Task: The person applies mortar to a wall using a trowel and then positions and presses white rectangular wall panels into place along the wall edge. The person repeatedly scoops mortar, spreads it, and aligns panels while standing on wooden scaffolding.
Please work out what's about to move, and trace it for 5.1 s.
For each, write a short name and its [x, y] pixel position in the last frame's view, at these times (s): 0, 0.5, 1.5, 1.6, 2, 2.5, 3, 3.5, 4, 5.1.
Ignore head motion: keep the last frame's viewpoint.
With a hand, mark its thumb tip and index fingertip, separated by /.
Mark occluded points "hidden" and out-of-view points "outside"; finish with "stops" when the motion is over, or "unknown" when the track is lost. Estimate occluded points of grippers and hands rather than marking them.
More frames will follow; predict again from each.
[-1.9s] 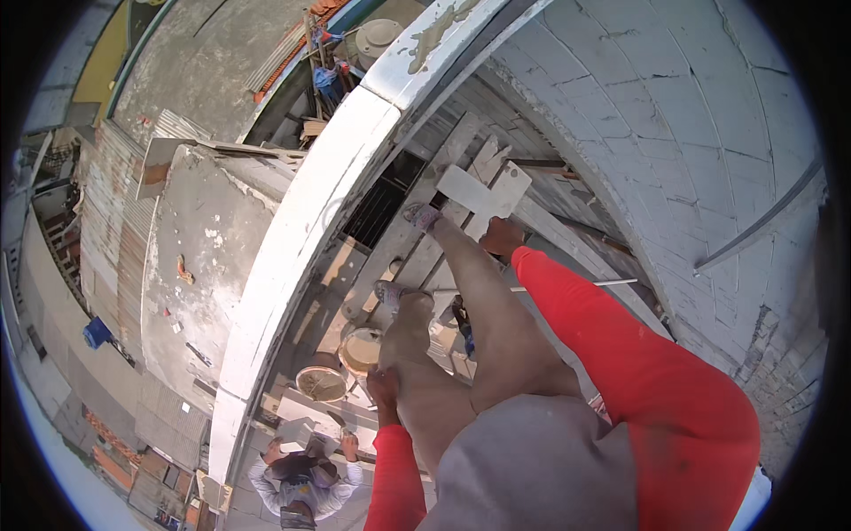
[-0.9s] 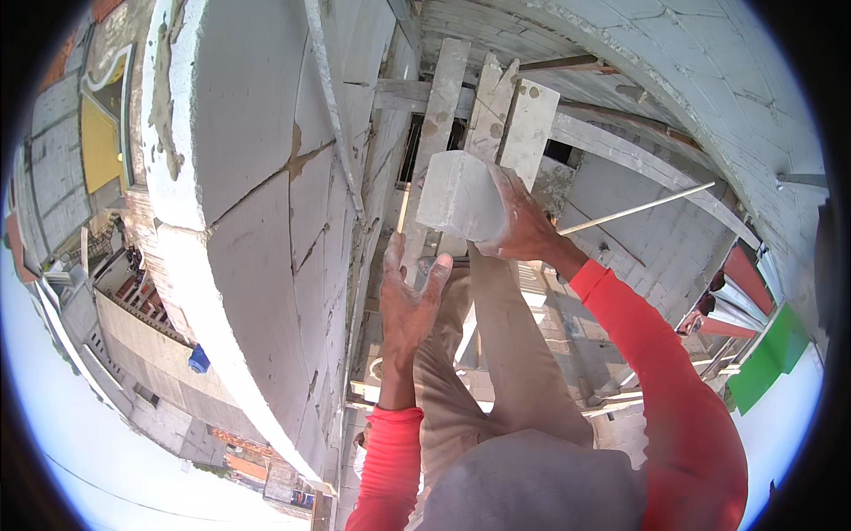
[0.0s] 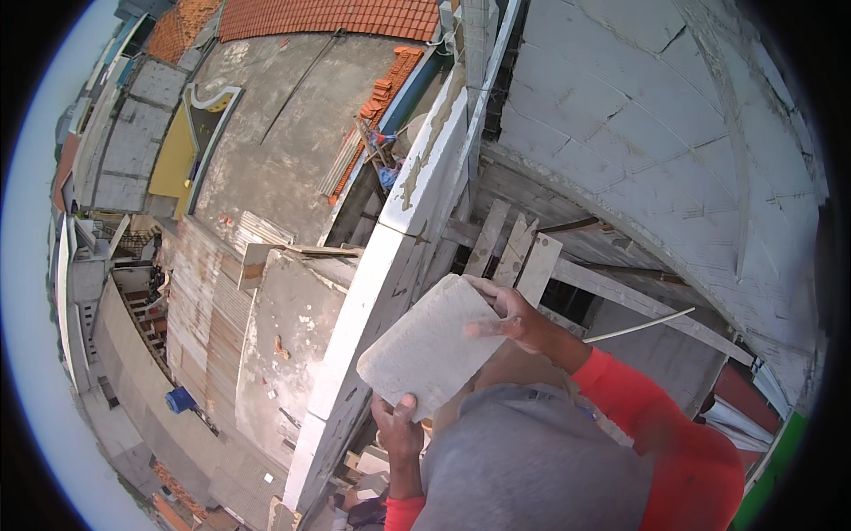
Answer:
white rectangular concrete block: [429, 346] [369, 356] [409, 67] [416, 69] [424, 70] [426, 70] [423, 71] [441, 70] [462, 59] [464, 56]
left hand: [407, 399]/[396, 368] [388, 402]/[343, 319] [426, 65]/[391, 61] [434, 63]/[403, 60] [446, 69]/[414, 62] [455, 79]/[425, 60] [458, 76]/[425, 58] [445, 81]/[431, 80] [468, 84]/[442, 55] [469, 65]/[444, 56]
right hand: [467, 332]/[461, 282] [416, 374]/[344, 330] [574, 366]/[577, 367] [571, 378]/[572, 381] [565, 379]/[564, 385] [558, 371]/[558, 376] [556, 367]/[554, 370] [568, 366]/[566, 370] [588, 342]/[588, 344] [488, 69]/[494, 68]

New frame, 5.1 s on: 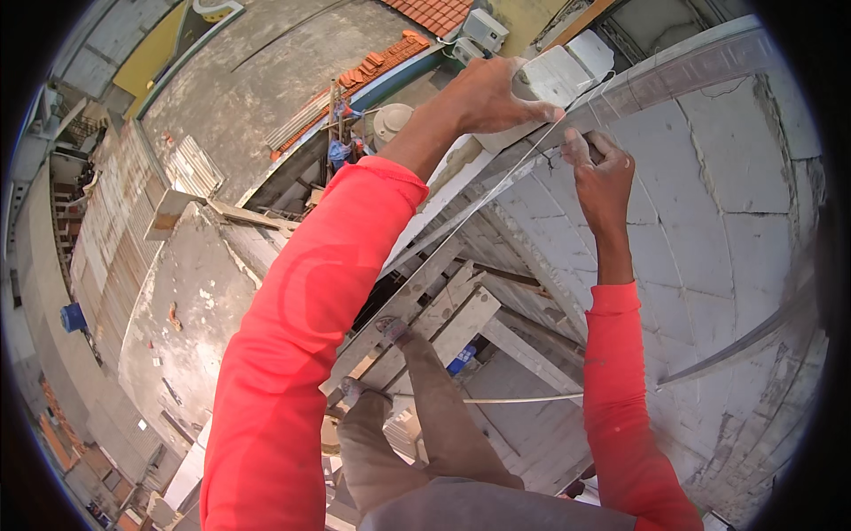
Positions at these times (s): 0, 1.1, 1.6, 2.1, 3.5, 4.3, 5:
white rectangular concrete block: [535, 93] [537, 95] [500, 95] [497, 98] [492, 101] [535, 103] [521, 104]
left hand: [557, 120]/[519, 83] [554, 65]/[532, 76] [557, 49]/[538, 44] [565, 44]/[539, 42] [547, 44]/[535, 41] [563, 67]/[539, 75] [552, 77]/[538, 77]
right hand: [573, 137]/[573, 135] [618, 143]/[607, 134] [560, 105]/[545, 104] [575, 92]/[546, 106] [600, 71]/[573, 72] [606, 72]/[598, 73] [605, 102]/[585, 105]

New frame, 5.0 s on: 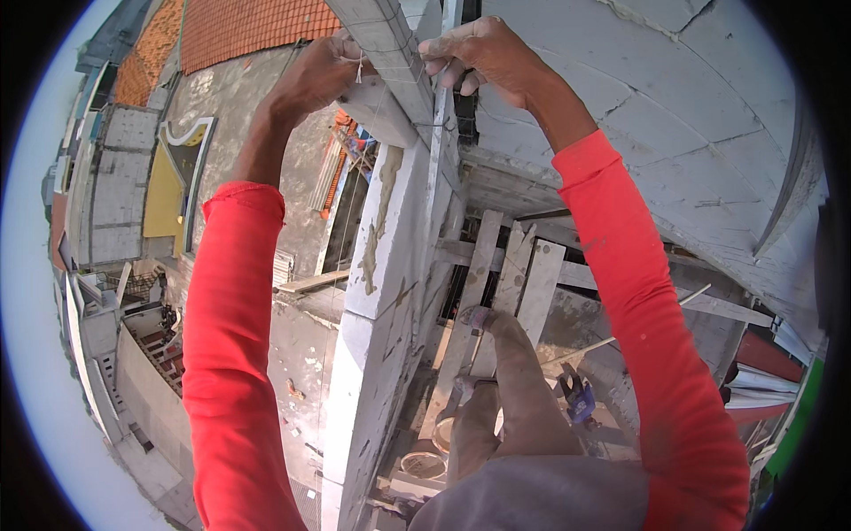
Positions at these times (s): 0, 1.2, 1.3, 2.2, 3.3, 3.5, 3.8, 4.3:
white rectangular concrete block: [378, 106] [376, 109] [378, 107] [383, 109] [385, 85] [389, 83] [391, 82] [390, 94]
left hand: [377, 66]/[377, 71] [382, 57]/[392, 38] [377, 64]/[384, 46] [388, 90]/[379, 65] [411, 131]/[380, 95] [409, 127]/[380, 97] [411, 127]/[382, 103] [394, 133]/[377, 115]
right hand: [423, 48]/[427, 58] [434, 48]/[429, 61] [437, 49]/[430, 60] [437, 72]/[424, 80] [439, 57]/[433, 69] [436, 55]/[429, 68] [439, 55]/[433, 69] [458, 46]/[459, 67]

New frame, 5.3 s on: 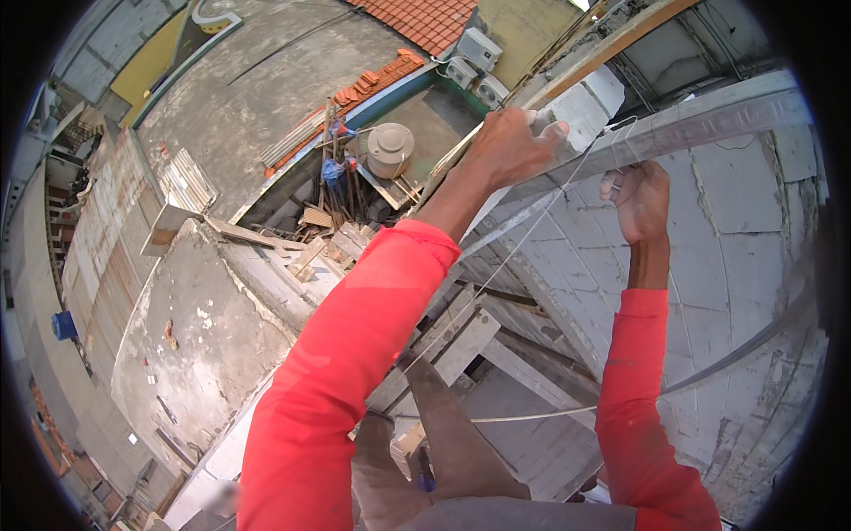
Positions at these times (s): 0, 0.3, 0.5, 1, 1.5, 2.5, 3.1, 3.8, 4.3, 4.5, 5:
white rectangular concrete block: [552, 135] [554, 134] [552, 135] [552, 133] [521, 132] [510, 129] [536, 139] stops
left hand: [563, 129]/[536, 129] [564, 131]/[538, 130] [560, 130]/[537, 132] [558, 131]/[535, 129] [583, 82]/[546, 91] [571, 83]/[550, 74] [464, 165]/[442, 139] [351, 507]/[353, 511] [383, 472]/[392, 482] stops
right hand: [640, 151]/[614, 144] [639, 150]/[610, 143] [640, 153]/[611, 145] [652, 138]/[626, 128] [585, 146]/[569, 141] [565, 133]/[548, 135] [489, 366]/[486, 368] [373, 420]/[372, 406] [354, 450]/[354, 450] [343, 449]/[342, 444] [343, 449]/[343, 440]

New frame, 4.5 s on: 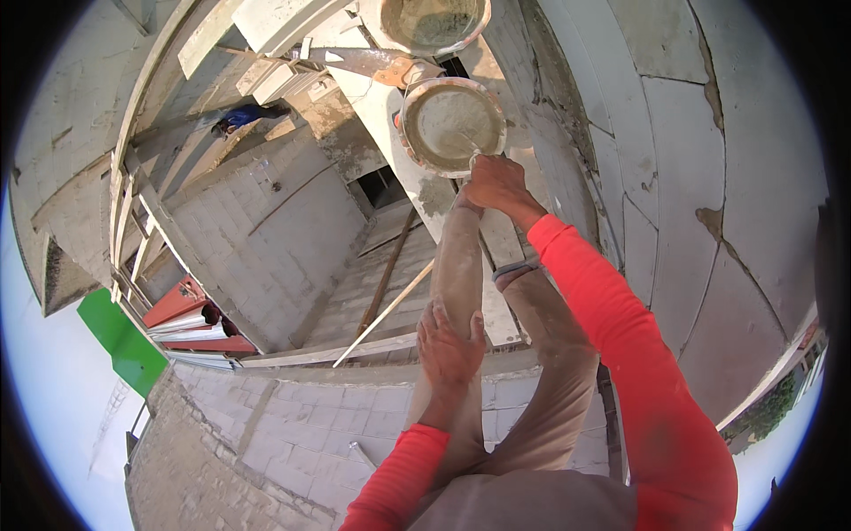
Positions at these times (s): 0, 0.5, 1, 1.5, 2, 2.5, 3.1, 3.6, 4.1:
mortar trowel: [464, 142] [488, 159] hidden hidden outside outside stops
left hand: [479, 316]/[439, 299] [471, 308]/[434, 293] [468, 264]/[448, 239] [490, 215]/[473, 199] [423, 210]/[428, 197] [382, 267]/[370, 255] [405, 257]/[405, 246] [423, 267]/[415, 242] [412, 275]/[406, 255]
right hand: [481, 186]/[483, 179] [485, 191]/[488, 183] [609, 497]/[612, 458] outside outside outside stops

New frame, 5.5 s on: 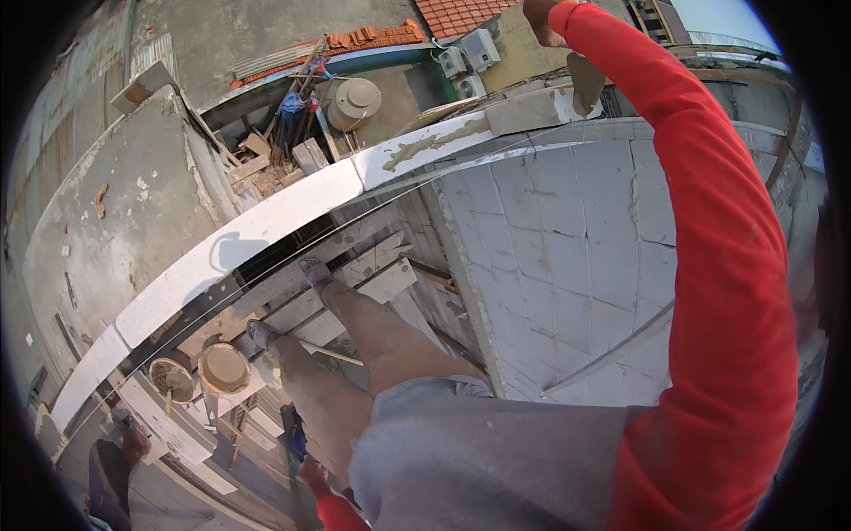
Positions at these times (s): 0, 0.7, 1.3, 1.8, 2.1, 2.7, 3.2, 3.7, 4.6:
mortar trowel: [584, 77] [607, 83] [612, 80] [612, 88] [614, 87] [276, 119] [224, 365] [220, 355] [269, 363]
left hand: [305, 452]/[309, 455] [284, 426]/[294, 428] [283, 432]/[290, 434] [287, 431]/[297, 435] [287, 427]/[293, 429] [294, 386]/[304, 390] [298, 374]/[293, 384] [295, 382]/[292, 386] [276, 401]/[277, 400]
right hand: [550, 44]/[544, 32] [638, 74]/[630, 63] [644, 72]/[637, 62] [644, 82]/[635, 69] [649, 78]/[641, 72] [488, 75]/[438, 16] [238, 362]/[233, 348] [237, 353]/[233, 350] [317, 368]/[305, 344]

